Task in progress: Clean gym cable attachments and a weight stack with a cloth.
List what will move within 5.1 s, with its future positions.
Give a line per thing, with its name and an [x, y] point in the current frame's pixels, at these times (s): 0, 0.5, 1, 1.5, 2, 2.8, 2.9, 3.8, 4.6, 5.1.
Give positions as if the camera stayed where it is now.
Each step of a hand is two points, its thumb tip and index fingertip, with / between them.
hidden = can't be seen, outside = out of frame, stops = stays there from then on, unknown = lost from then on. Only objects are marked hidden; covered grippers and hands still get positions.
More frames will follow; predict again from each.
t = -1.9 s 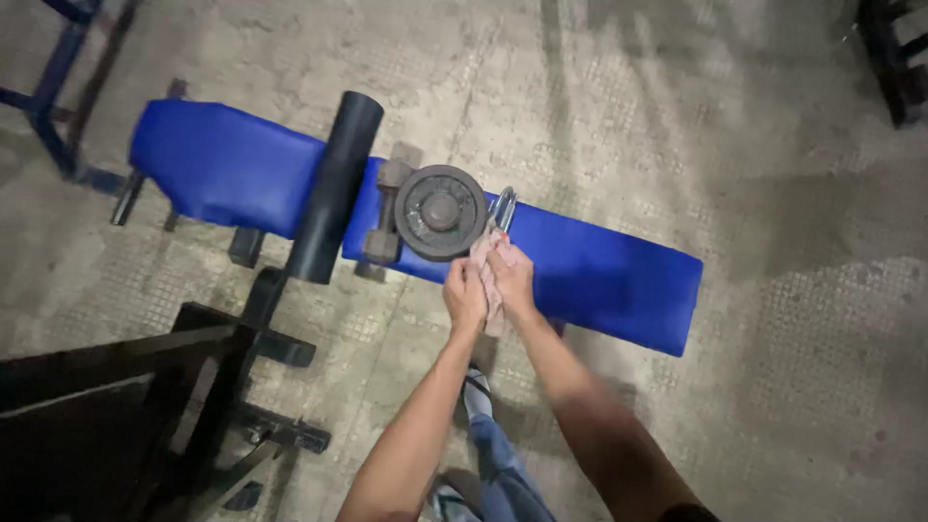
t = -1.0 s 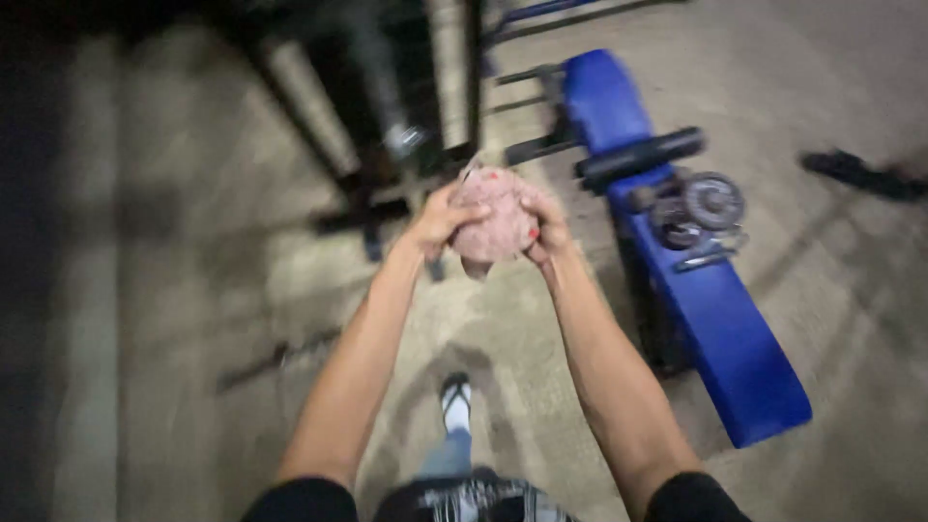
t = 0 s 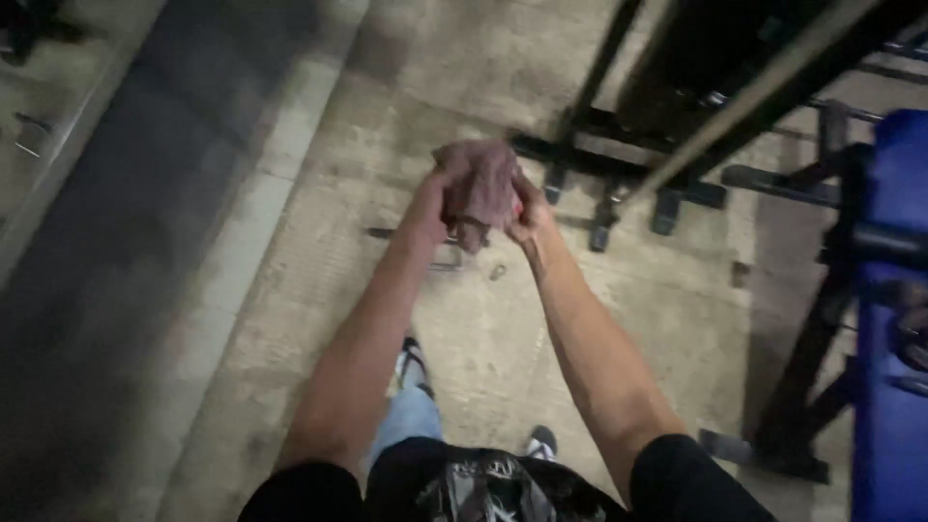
pink cloth: [478, 188] [426, 130] [423, 144] [419, 154] [416, 98] [446, 44] [441, 57] [449, 46] [453, 50] [453, 34]
chrome D-shaped cable handle: [442, 254] [442, 254] [411, 159] [401, 163] [409, 111] [447, 74] [446, 82] [434, 84] [445, 99] [439, 85]
left hand: [468, 145]/[485, 144] [415, 97]/[427, 97] [411, 144]/[409, 129] [406, 146]/[406, 142] [409, 88]/[414, 83] [434, 23]/[431, 12] [430, 47]/[430, 38] [440, 21]/[433, 34] [449, 46]/[459, 38] [429, 8]/[429, 28]
right hand: [514, 167]/[497, 155] [456, 125]/[437, 118] [422, 130]/[430, 131] [417, 140]/[418, 140] [429, 107]/[441, 102] [471, 48]/[466, 51] [470, 53]/[465, 55] [461, 53]/[459, 57] [473, 66]/[474, 75] [478, 14]/[473, 48]

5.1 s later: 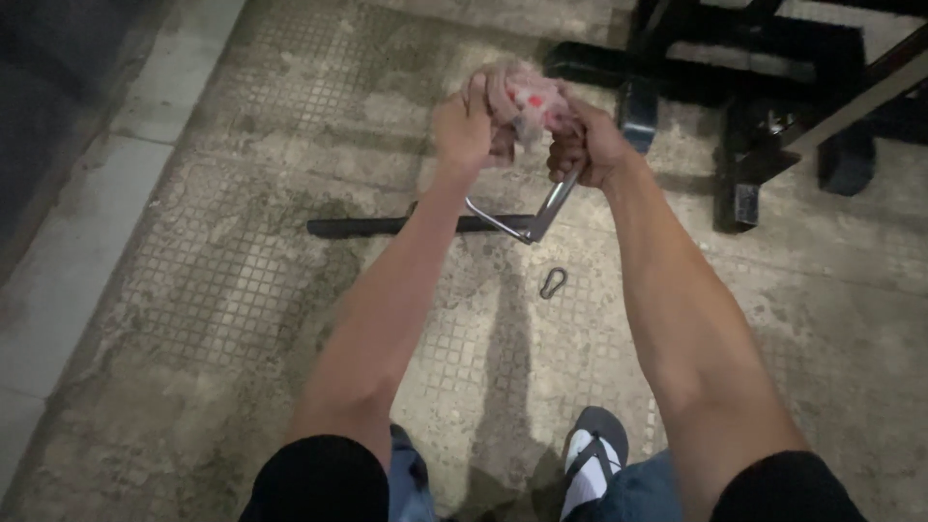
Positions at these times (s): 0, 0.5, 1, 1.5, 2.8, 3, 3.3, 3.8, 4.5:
pink cloth: [522, 104] [501, 121] [508, 127] [527, 120] [504, 78] [480, 126] [480, 91] [496, 108] [508, 140]
chrome D-shaped cable handle: [522, 193] [531, 181] [544, 145] [545, 107] [567, 118] [544, 121] [543, 134] [533, 150] [535, 215]
left hand: [484, 80]/[482, 101] [471, 112]/[484, 122] [500, 107]/[509, 90] [497, 114]/[506, 112] [497, 64]/[492, 70] [493, 82]/[495, 99] [514, 105]/[520, 115] [479, 134]/[476, 81] [511, 155]/[502, 149]
right hand: [571, 79]/[570, 131] [562, 112]/[575, 134] [590, 96]/[588, 120] [604, 93]/[597, 113] [627, 74]/[550, 86] [600, 85]/[562, 111] [573, 93]/[567, 117] [556, 103]/[555, 129] [549, 142]/[555, 167]

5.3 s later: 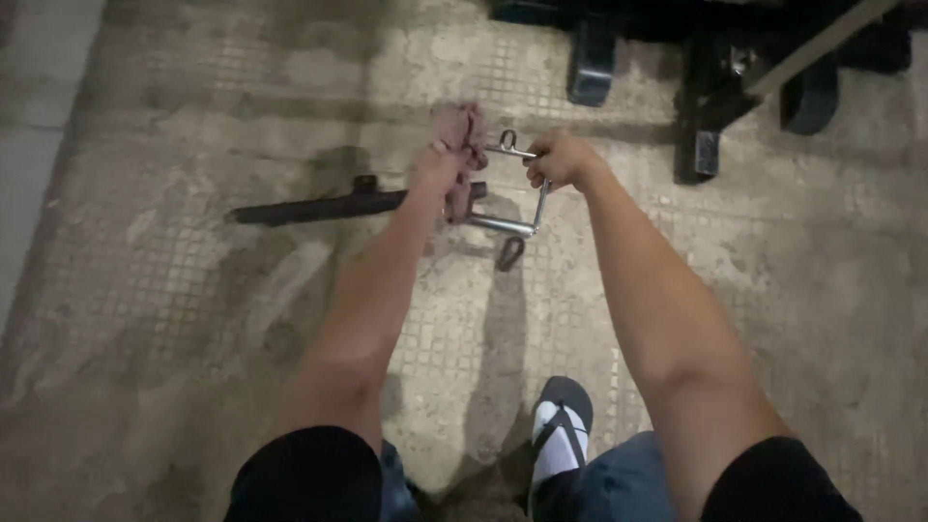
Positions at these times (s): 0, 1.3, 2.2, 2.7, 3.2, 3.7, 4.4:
pink cloth: [460, 145] [444, 132] [282, 132] [327, 153] [371, 162] [332, 65] [254, 83]
chrome D-shaped cable handle: [505, 188] [472, 163] [435, 131] stops
black straight bar attachment: [361, 203] [361, 203] [302, 170] [349, 160] [300, 114] [275, 45] [270, 90]
left hand: [462, 149]/[462, 154] [449, 155]/[434, 154] [272, 134]/[265, 119] [320, 128]/[321, 136] [371, 118]/[374, 134] [351, 71]/[313, 50] [247, 51]/[256, 57]
right hand: [529, 168]/[523, 165] [527, 179]/[535, 179] [408, 167]/[415, 145] [435, 208]/[432, 181] [383, 153]/[389, 158] [352, 120]/[372, 135] [363, 168]/[385, 175]

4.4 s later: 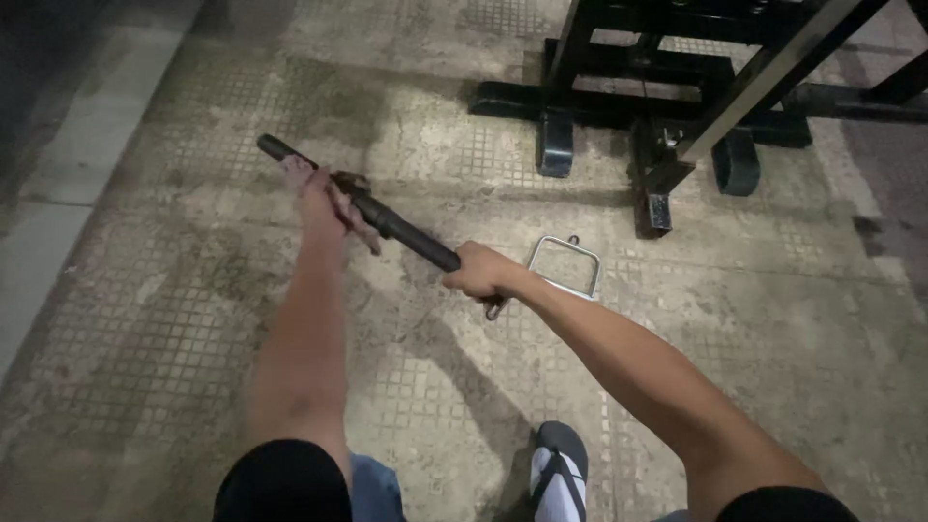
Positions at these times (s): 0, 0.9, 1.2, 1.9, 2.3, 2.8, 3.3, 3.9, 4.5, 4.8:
pink cloth: [331, 196] [424, 202] [432, 189] [366, 148] [374, 145] [363, 125] [354, 130] [333, 120] [422, 152] [449, 137]
black straight bar attachment: [374, 215] [389, 130] [414, 122] [418, 177] [431, 184] [454, 194] [463, 208] [461, 212] [455, 166] [456, 162]
left hand: [328, 168]/[335, 173] [422, 141]/[430, 144] [454, 145]/[458, 161] [366, 101]/[361, 104] [358, 87]/[351, 87] [356, 81]/[342, 78] [360, 92]/[349, 88] [342, 88]/[325, 79] [455, 129]/[455, 147] [476, 168]/[453, 150]
right hand: [446, 280]/[466, 285] [456, 242]/[469, 248] [454, 209]/[459, 212] [468, 255]/[474, 256] [459, 256]/[474, 252] [475, 252]/[495, 250] [490, 268]/[498, 265] [492, 269]/[501, 264] [470, 237]/[487, 238] [462, 217]/[465, 223]

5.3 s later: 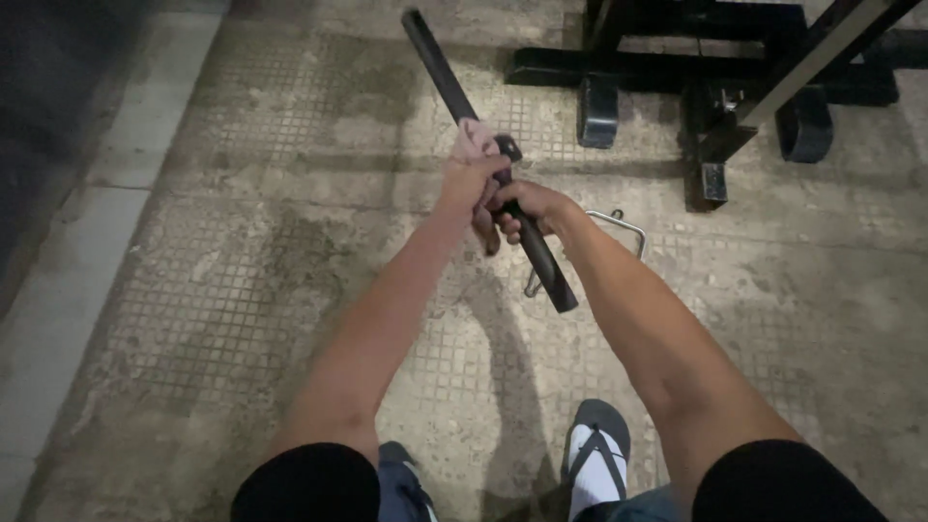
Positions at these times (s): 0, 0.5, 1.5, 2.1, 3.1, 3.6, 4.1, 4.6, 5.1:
pink cloth: [476, 157] [450, 136] [422, 133] [454, 140] [434, 172] [485, 203] [463, 188] [496, 249] [480, 265]
chrome D-shaped cable handle: [609, 241] [609, 241] [609, 241] [609, 241] [609, 241] [609, 241] [609, 241] [609, 241] [466, 147]
black straight bar attachment: [490, 160] [454, 114] [429, 91] [435, 73] [413, 107] [473, 162] [503, 188] [508, 224] [514, 233]
left hand: [499, 160]/[492, 157] [474, 126]/[450, 123] [451, 119]/[429, 98] [482, 155]/[452, 123] [447, 134]/[453, 142] [502, 194]/[494, 181] [476, 198]/[468, 191] [500, 255]/[502, 247] [495, 279]/[496, 260]
right hand: [489, 203]/[496, 208] [480, 213]/[490, 211] [459, 223]/[477, 226] [453, 217]/[460, 222] [477, 250]/[492, 254] [496, 258]/[497, 255] [532, 244]/[541, 255] [542, 271]/[548, 276] [537, 280]/[550, 287]

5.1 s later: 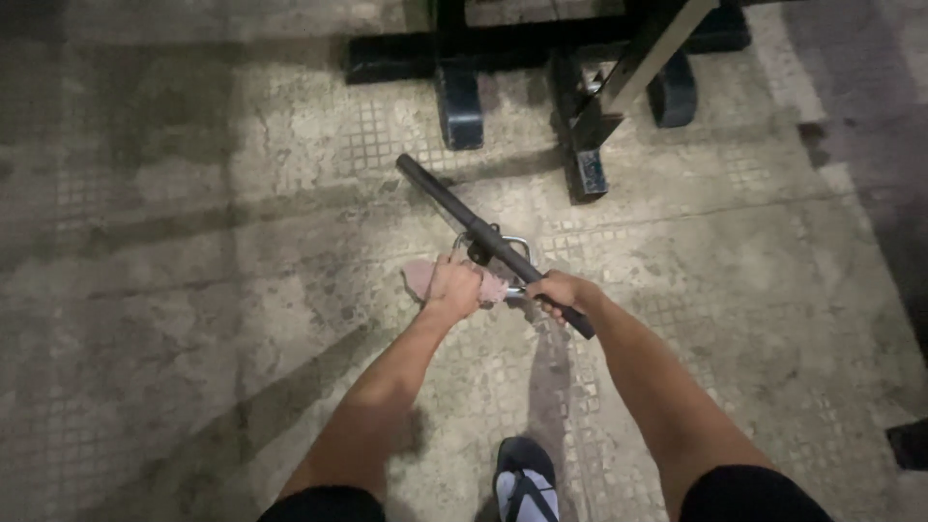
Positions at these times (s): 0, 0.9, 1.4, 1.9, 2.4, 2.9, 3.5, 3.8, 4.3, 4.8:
pink cloth: [457, 283] [626, 353] [869, 382] outside outside outside outside outside outside outside
chrome D-shaped cable handle: [490, 265] hidden hidden hidden hidden outside outside outside outside outside
black straight bar attachment: [492, 242] [689, 405] [881, 448] outside outside outside outside outside outside outside
left hand: [477, 298]/[475, 274] [611, 359]/[610, 346] [922, 390]/outside outside outside outside outside outside outside outside
right hand: [525, 295]/[540, 301] [691, 476]/[707, 492] [829, 489]/[824, 515] outside outside outside outside outside outside outside

